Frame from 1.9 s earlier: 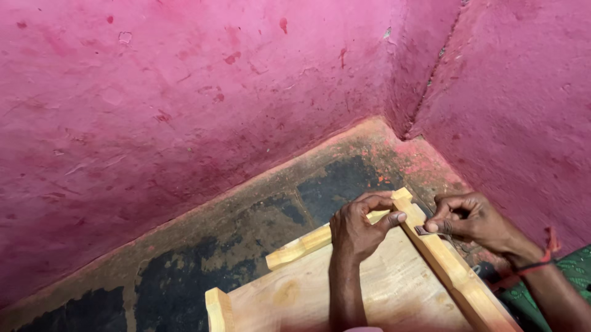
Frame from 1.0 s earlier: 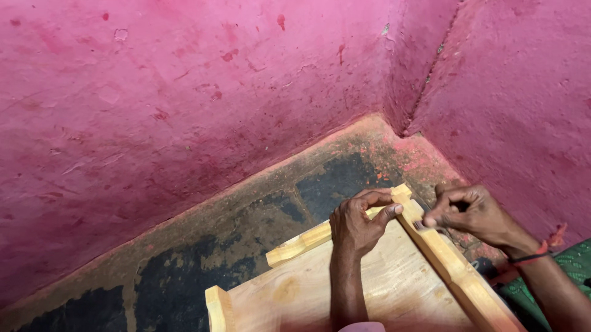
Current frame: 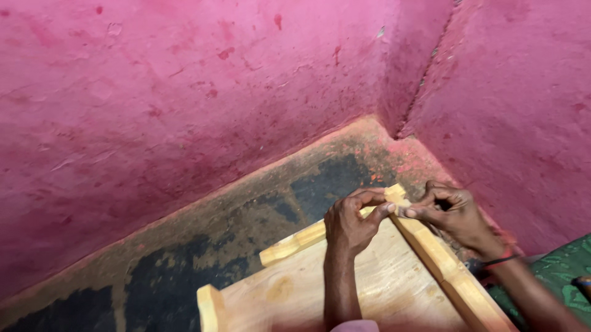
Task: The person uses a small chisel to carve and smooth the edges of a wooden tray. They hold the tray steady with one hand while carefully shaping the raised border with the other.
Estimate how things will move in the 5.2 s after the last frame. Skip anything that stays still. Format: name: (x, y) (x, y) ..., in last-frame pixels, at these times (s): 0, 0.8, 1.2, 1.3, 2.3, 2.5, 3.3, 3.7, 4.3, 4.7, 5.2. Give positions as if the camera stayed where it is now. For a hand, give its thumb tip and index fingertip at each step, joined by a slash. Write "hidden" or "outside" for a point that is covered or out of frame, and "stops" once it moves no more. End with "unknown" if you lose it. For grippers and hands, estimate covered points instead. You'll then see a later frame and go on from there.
small flat dark smoothing tool: (403, 212) (447, 202) (433, 226) (435, 230) (435, 226) (445, 236) (422, 217) (423, 218) (416, 204) (415, 207) (413, 197)
left hand: (395, 206)/(385, 200) (397, 205)/(386, 200) (394, 206)/(383, 200) (393, 206)/(383, 200) (407, 212)/(386, 197) (403, 212)/(386, 202) stops
right hand: (418, 212)/(420, 212) (469, 202)/(459, 202) (447, 239)/(427, 217) (451, 247)/(433, 222) (454, 239)/(429, 212) (452, 244)/(425, 214) (444, 231)/(423, 212) (445, 233)/(423, 211) (433, 221)/(415, 201) (431, 219)/(412, 197) (420, 211)/(407, 193)

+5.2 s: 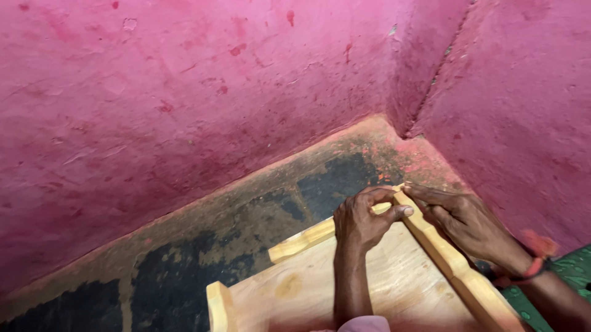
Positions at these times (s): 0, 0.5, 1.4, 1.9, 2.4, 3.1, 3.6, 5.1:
small flat dark smoothing tool: (418, 200) (422, 216) (423, 217) (418, 203) (428, 207) (449, 235) (434, 222) (433, 228)
right hand: (426, 214)/(412, 196) (423, 210)/(401, 187) (428, 217)/(409, 193) (437, 219)/(417, 197) (443, 217)/(421, 203) (459, 243)/(440, 229) (460, 231)/(440, 218) (448, 231)/(426, 216)

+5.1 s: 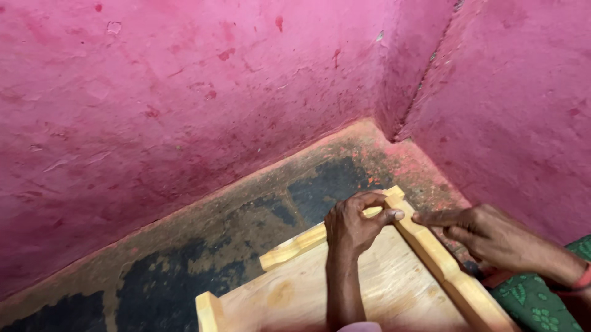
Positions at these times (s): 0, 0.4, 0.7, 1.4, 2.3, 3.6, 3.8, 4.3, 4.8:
small flat dark smoothing tool: (430, 225) (443, 228) (442, 230) (446, 229) (439, 222) (444, 228) (433, 220) (427, 217) (426, 220)
right hand: (446, 228)/(423, 213) (449, 231)/(417, 221) (460, 233)/(432, 223) (470, 233)/(442, 225) (462, 231)/(431, 222) (455, 231)/(433, 221) (455, 223)/(424, 212) (453, 219)/(425, 202) (444, 225)/(423, 213)

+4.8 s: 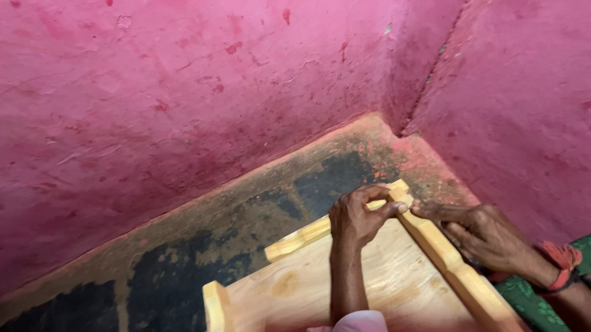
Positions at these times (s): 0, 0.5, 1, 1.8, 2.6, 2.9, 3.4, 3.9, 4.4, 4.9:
small flat dark smoothing tool: (428, 217) (427, 206) (423, 205) (428, 216) (444, 210) (429, 211) (425, 203) (438, 220) (488, 269) (520, 246)
left hand: (407, 207)/(388, 195) (406, 207)/(388, 198) (407, 205)/(388, 193) (406, 210)/(389, 198) (406, 207)/(388, 195) (407, 206)/(389, 195) (408, 206)/(388, 192) (407, 205)/(389, 193) (407, 206)/(386, 192) (429, 221)/(407, 189)
right hand: (445, 222)/(424, 210) (445, 217)/(419, 201) (437, 212)/(416, 197) (448, 221)/(421, 206) (473, 212)/(444, 201) (447, 221)/(420, 205) (440, 215)/(415, 194) (457, 225)/(428, 208) (517, 269)/(485, 255) (534, 242)/(523, 236)

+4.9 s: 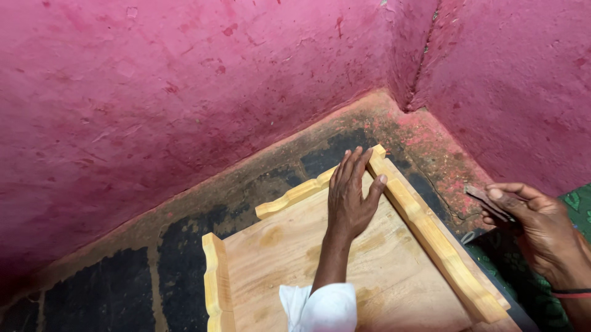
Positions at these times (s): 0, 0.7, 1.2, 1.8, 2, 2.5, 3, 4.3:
small flat dark smoothing tool: (488, 202) (437, 208) (426, 205) (419, 202) (420, 210) (418, 210) (420, 207) (440, 186)
left hand: (384, 177)/(368, 149) (412, 226)/(387, 175) (408, 224)/(383, 173) (408, 226)/(385, 173) (407, 225)/(386, 173) stops
right hand: (499, 196)/(492, 193) (444, 217)/(428, 198) (437, 203)/(430, 201) (422, 199)/(423, 200) (422, 200)/(426, 202) (416, 199)/(426, 202) (418, 201)/(424, 205) (441, 186)/(443, 193)

